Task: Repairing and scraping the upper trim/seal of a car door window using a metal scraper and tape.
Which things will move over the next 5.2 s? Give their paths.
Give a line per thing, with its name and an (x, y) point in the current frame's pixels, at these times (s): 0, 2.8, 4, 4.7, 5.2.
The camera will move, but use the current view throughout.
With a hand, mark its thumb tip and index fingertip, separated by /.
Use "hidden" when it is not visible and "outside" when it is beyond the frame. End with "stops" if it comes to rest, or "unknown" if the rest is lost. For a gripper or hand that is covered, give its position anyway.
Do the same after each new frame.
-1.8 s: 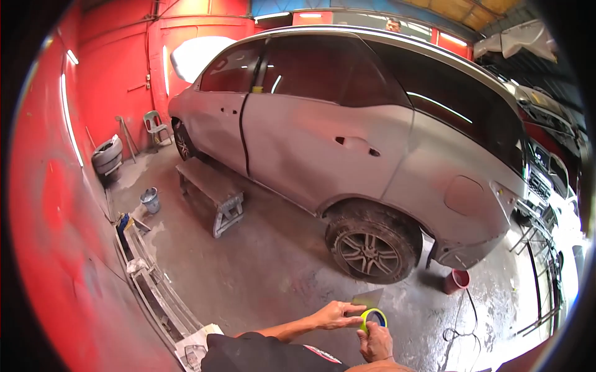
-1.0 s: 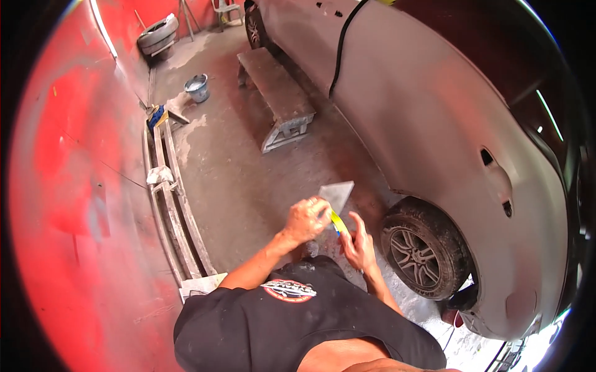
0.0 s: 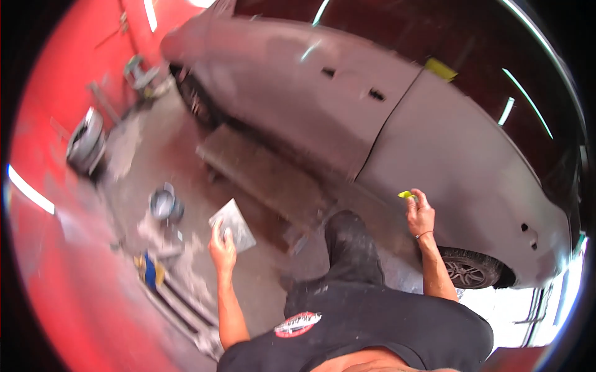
square metal scraper: (233, 227) (379, 21) outside outside outside
right hand: (409, 198)/(415, 189) (377, 15)/(379, 36) outside outside/(503, 1) outside

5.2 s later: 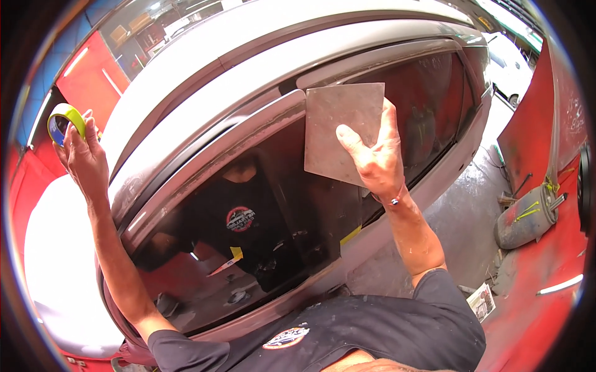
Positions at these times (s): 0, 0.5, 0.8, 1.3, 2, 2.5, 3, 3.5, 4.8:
square metal scraper: (343, 132) (345, 118) (345, 121) (342, 114) (336, 106) (336, 106) (334, 108) (332, 103) (324, 77)
yellow-green masking tape roll: (66, 126) (67, 127) (66, 127) (61, 131) (56, 136) (62, 131) (51, 152) (60, 147) (68, 144)
left hand: (90, 122)/(85, 116) (90, 126)/(88, 118) (89, 126)/(87, 118) (85, 126)/(84, 118) (79, 129)/(79, 121) (81, 127)/(81, 121) (78, 128)/(73, 132) (79, 127)/(74, 134) (84, 131)/(77, 131)
right hand: (342, 128)/(361, 94) (342, 119)/(362, 83) (341, 121)/(361, 83) (340, 115)/(359, 76) (337, 107)/(352, 69) (336, 102)/(350, 65) (334, 103)/(351, 64) (329, 94)/(344, 57) (327, 81)/(320, 37)

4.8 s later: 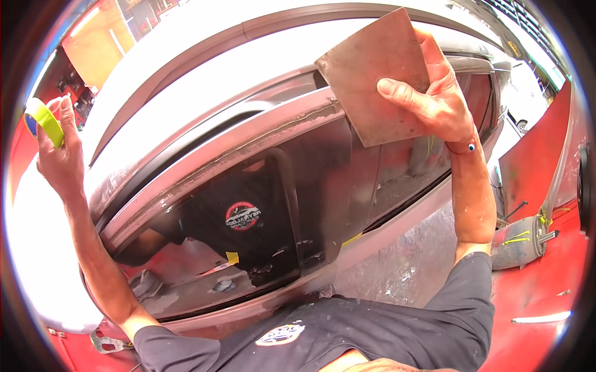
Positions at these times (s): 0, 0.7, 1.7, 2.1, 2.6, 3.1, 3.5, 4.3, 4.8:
square metal scraper: (377, 79) (360, 68) (361, 75) (374, 107) (375, 114) (375, 105) (359, 79) (360, 93) (362, 97)
yellow-green masking tape roll: (44, 123) (38, 130) (31, 134) (36, 129) (34, 133) (37, 130) (35, 135) (33, 142) (31, 143)
left hand: (62, 107)/(55, 106) (56, 110)/(50, 110) (58, 107)/(51, 107) (56, 109)/(49, 108) (52, 113)/(46, 111) (53, 110)/(46, 110) (52, 112)/(46, 111) (49, 115)/(43, 113) (48, 115)/(43, 112)
right hand: (379, 85)/(382, 29) (369, 82)/(364, 21) (372, 88)/(371, 31) (376, 106)/(396, 55) (372, 109)/(397, 62) (374, 99)/(390, 48) (368, 92)/(368, 33) (370, 98)/(382, 43) (369, 103)/(390, 51)

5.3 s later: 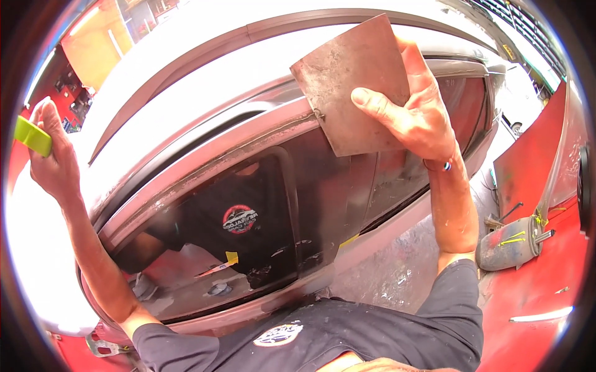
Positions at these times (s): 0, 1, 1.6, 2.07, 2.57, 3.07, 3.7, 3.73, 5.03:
square metal scraper: (353, 86) (359, 92) (347, 99) (354, 98) (353, 89) (353, 89) (337, 100) (330, 94) (342, 93)
right hand: (363, 97)/(368, 43) (364, 100)/(368, 44) (355, 105)/(368, 56) (357, 100)/(364, 46) (351, 97)/(352, 41) (348, 96)/(350, 42) (347, 102)/(351, 54) (342, 101)/(347, 53) (346, 99)/(345, 44)

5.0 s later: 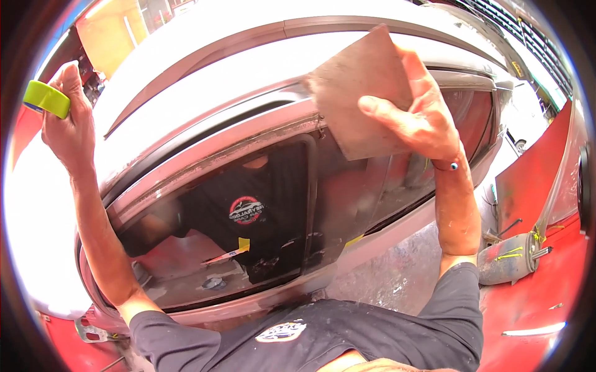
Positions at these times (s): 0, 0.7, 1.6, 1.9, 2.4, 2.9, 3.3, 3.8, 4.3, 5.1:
square metal scraper: (362, 93) (359, 95) (363, 92) (362, 90) (409, 184) (366, 262) (359, 266) (345, 272) (335, 298) (294, 317)
yellow-green masking tape roll: (47, 99) (50, 96) (50, 92) (49, 92) (101, 131) (239, 134) (207, 143) (162, 307) (131, 292) (106, 285)
left hand: (77, 71)/(74, 73) (79, 69)/(78, 70) (81, 71)/(78, 67) (80, 66)/(78, 71) (173, 100)/(154, 106) (292, 133)/(277, 120) (255, 134)/(243, 130) (175, 282)/(177, 285) (138, 269)/(122, 261) (112, 271)/(93, 269)
right hand: (365, 99)/(367, 50) (367, 99)/(372, 46) (370, 101)/(364, 48) (363, 103)/(359, 46) (414, 190)/(426, 148) (370, 264)/(374, 240) (361, 268)/(362, 243) (347, 276)/(341, 245) (337, 303)/(331, 269) (293, 327)/(282, 288)

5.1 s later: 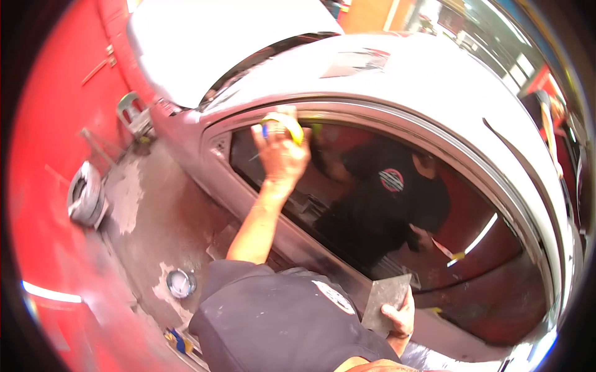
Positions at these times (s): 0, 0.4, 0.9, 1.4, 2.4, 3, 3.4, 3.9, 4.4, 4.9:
square metal scraper: (385, 304) (394, 298) (506, 283) (524, 261) (531, 252) (529, 248) (527, 235) (529, 247) (526, 242) (524, 243)
yellow-green masking tape roll: (282, 129) (256, 120) (261, 99) (252, 97) (241, 98) (239, 95) (242, 96) (246, 96) (242, 96) (244, 103)
left hand: (305, 131)/(291, 109) (286, 109)/(286, 99) (293, 91)/(285, 89) (277, 92)/(271, 88) (267, 90)/(261, 86) (264, 88)/(259, 84) (267, 88)/(262, 83) (274, 88)/(269, 84) (269, 88)/(264, 85) (271, 95)/(266, 86)
right hand: (382, 310)/(395, 280) (391, 302)/(411, 285) (504, 284)/(527, 275) (522, 267)/(540, 247) (529, 256)/(546, 235) (526, 252)/(544, 229) (524, 244)/(544, 218) (527, 251)/(547, 224) (523, 244)/(542, 220) (522, 243)/(541, 219)

